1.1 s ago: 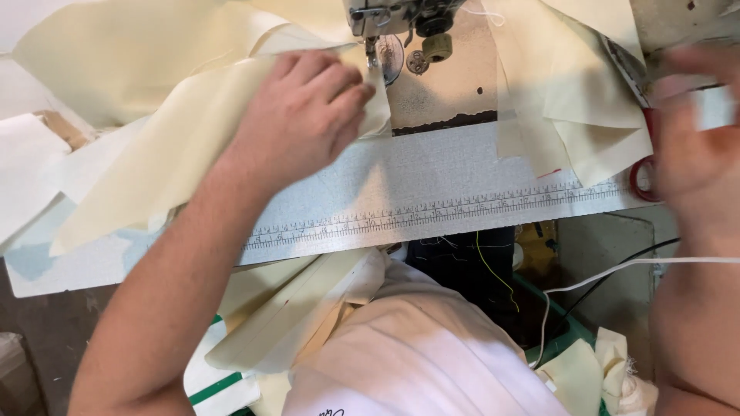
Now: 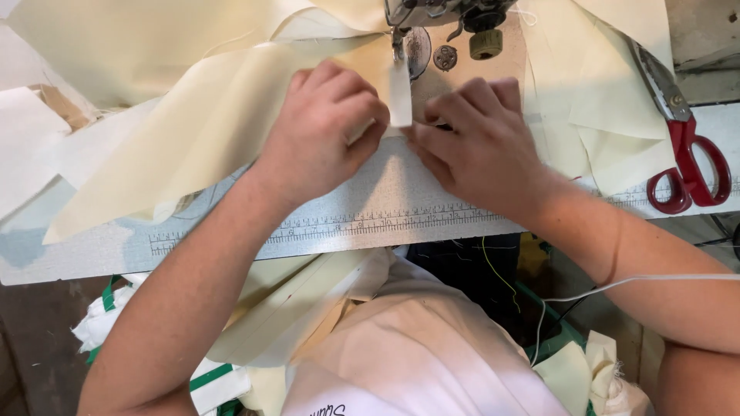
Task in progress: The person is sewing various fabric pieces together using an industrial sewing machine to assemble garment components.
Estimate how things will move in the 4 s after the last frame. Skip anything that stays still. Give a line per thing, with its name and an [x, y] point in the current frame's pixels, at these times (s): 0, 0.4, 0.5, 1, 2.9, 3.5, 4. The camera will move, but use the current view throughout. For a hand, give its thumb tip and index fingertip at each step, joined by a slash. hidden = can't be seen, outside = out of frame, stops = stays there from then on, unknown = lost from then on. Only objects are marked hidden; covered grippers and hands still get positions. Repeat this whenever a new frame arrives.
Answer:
large cream fabric panel: [202, 121] [216, 122] [214, 125] [228, 92] hidden [115, 177] [115, 177]
cream fabric piece with white lining: [310, 300] [310, 300] [310, 300] [310, 300] [310, 300] [287, 321] [333, 345]
left hand: [383, 121]/[380, 123] [384, 122]/[379, 130] [396, 122]/[383, 115] [397, 109]/[384, 67] unknown
right hand: [409, 133]/[420, 135] [409, 155]/[418, 145] [411, 154]/[412, 142] [417, 140]/[406, 122] [484, 277]/[466, 279] [398, 268]/[390, 267] [393, 304]/[377, 287]

